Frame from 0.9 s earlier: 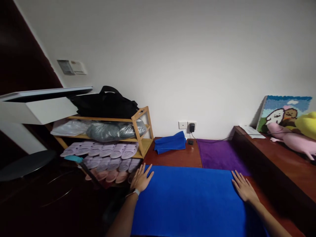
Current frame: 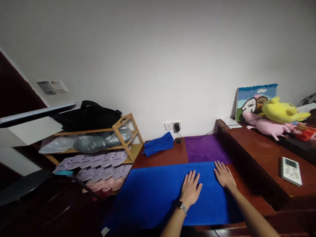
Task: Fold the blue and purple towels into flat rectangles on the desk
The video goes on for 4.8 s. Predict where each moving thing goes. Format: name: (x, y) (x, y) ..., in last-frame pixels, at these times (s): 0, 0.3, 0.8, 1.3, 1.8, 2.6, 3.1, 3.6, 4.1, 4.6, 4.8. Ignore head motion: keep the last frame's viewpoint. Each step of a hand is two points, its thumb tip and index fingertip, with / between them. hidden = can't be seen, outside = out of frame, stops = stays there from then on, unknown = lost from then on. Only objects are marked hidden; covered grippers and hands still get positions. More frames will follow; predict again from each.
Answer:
blue towel with white tag: (170, 194) (170, 194) (174, 193) (161, 199) (141, 205) (135, 205) (108, 220) outside outside outside hidden
left hand: (199, 183)/(198, 173) (218, 196)/(217, 180) (238, 215)/(242, 213) (202, 206)/(195, 207) (112, 225)/(109, 233) outside (69, 232)/(68, 235) (34, 213)/(36, 215) (49, 217)/(48, 215) outside outside/(67, 233)
right hand: (215, 169)/(215, 162) (215, 168)/(216, 161) (220, 165)/(217, 163) (207, 158)/(206, 159) (143, 161)/(141, 161) (131, 175)/(131, 176) (136, 161)/(141, 161) (169, 163)/(176, 158) (198, 180)/(199, 174) (219, 223)/(213, 208) (222, 231)/(214, 217)

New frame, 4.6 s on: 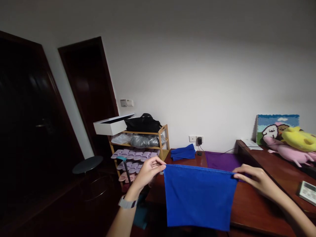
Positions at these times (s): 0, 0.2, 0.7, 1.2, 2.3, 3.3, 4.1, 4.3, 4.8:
blue towel with white tag: (199, 197) (201, 205) (198, 192) (212, 193) (187, 186) (186, 182) stops
left hand: (167, 166)/(164, 166) (168, 170)/(166, 168) (169, 177)/(168, 177) (182, 184)/(182, 186) (165, 194)/(164, 197) (179, 185)/(178, 178) (178, 173)/(177, 168) (178, 173)/(177, 168) (187, 172)/(187, 167)
right hand: (236, 178)/(233, 176) (238, 182)/(234, 181) (237, 183)/(234, 182) (239, 165)/(238, 161) (203, 191)/(203, 184) (202, 178)/(206, 173) unknown

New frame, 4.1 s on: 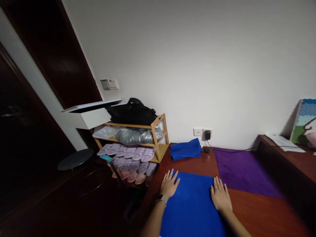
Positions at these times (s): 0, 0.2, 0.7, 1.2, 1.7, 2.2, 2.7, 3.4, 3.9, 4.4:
left hand: (179, 179)/(178, 170) (179, 178)/(178, 170) (192, 179)/(191, 170) (184, 181)/(184, 172) (179, 179)/(178, 171) (211, 189)/(211, 179) (180, 179)/(177, 170) (201, 193)/(199, 181) (180, 189)/(176, 178) (183, 188)/(179, 177)

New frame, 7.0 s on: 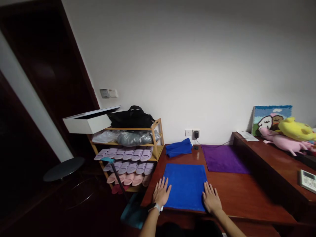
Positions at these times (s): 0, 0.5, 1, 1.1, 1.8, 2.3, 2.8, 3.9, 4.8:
left hand: (170, 186)/(167, 178) (172, 185)/(168, 177) (189, 196)/(185, 185) (177, 196)/(172, 187) (170, 191)/(164, 185) (192, 179)/(191, 172) (172, 178)/(168, 171) (195, 172)/(194, 165) (174, 168)/(170, 163)
right hand: (203, 193)/(205, 184) (203, 199)/(205, 190) (204, 200)/(205, 190) (204, 200)/(205, 190) (200, 181)/(202, 174) (201, 183)/(203, 176) (201, 179)/(203, 172) (199, 173)/(201, 167) (199, 172)/(201, 166)

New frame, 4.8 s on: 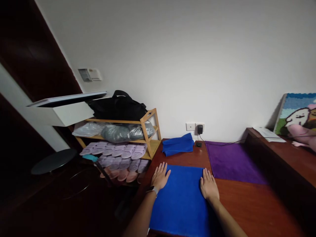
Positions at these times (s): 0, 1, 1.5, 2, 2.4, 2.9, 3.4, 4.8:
left hand: (170, 170)/(166, 163) (169, 179)/(165, 170) (169, 179)/(166, 170) (196, 196)/(195, 182) (172, 205)/(168, 191) (163, 207)/(159, 192) (168, 203)/(163, 190) (159, 216)/(155, 201)
right hand: (202, 178)/(204, 170) (202, 178)/(204, 170) (204, 189)/(206, 179) (203, 201)/(205, 188) (203, 200)/(207, 188) (205, 216)/(208, 200) (207, 224)/(208, 206) (205, 214)/(208, 199)

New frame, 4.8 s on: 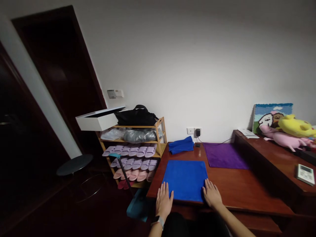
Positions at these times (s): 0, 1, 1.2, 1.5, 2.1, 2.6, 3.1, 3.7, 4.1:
left hand: (171, 192)/(167, 183) (186, 176)/(183, 169) (171, 176)/(168, 169) (172, 176)/(168, 169) (173, 175)/(169, 168) (191, 172)/(189, 166) (174, 171)/(170, 166) (173, 171)/(170, 166) (185, 165)/(184, 160)
right hand: (203, 187)/(205, 180) (202, 180)/(203, 174) (202, 181)/(203, 174) (202, 178)/(204, 171) (201, 174)/(203, 168) (201, 174)/(204, 168) (201, 172)/(203, 166) (199, 167)/(202, 162) (199, 167)/(201, 162)

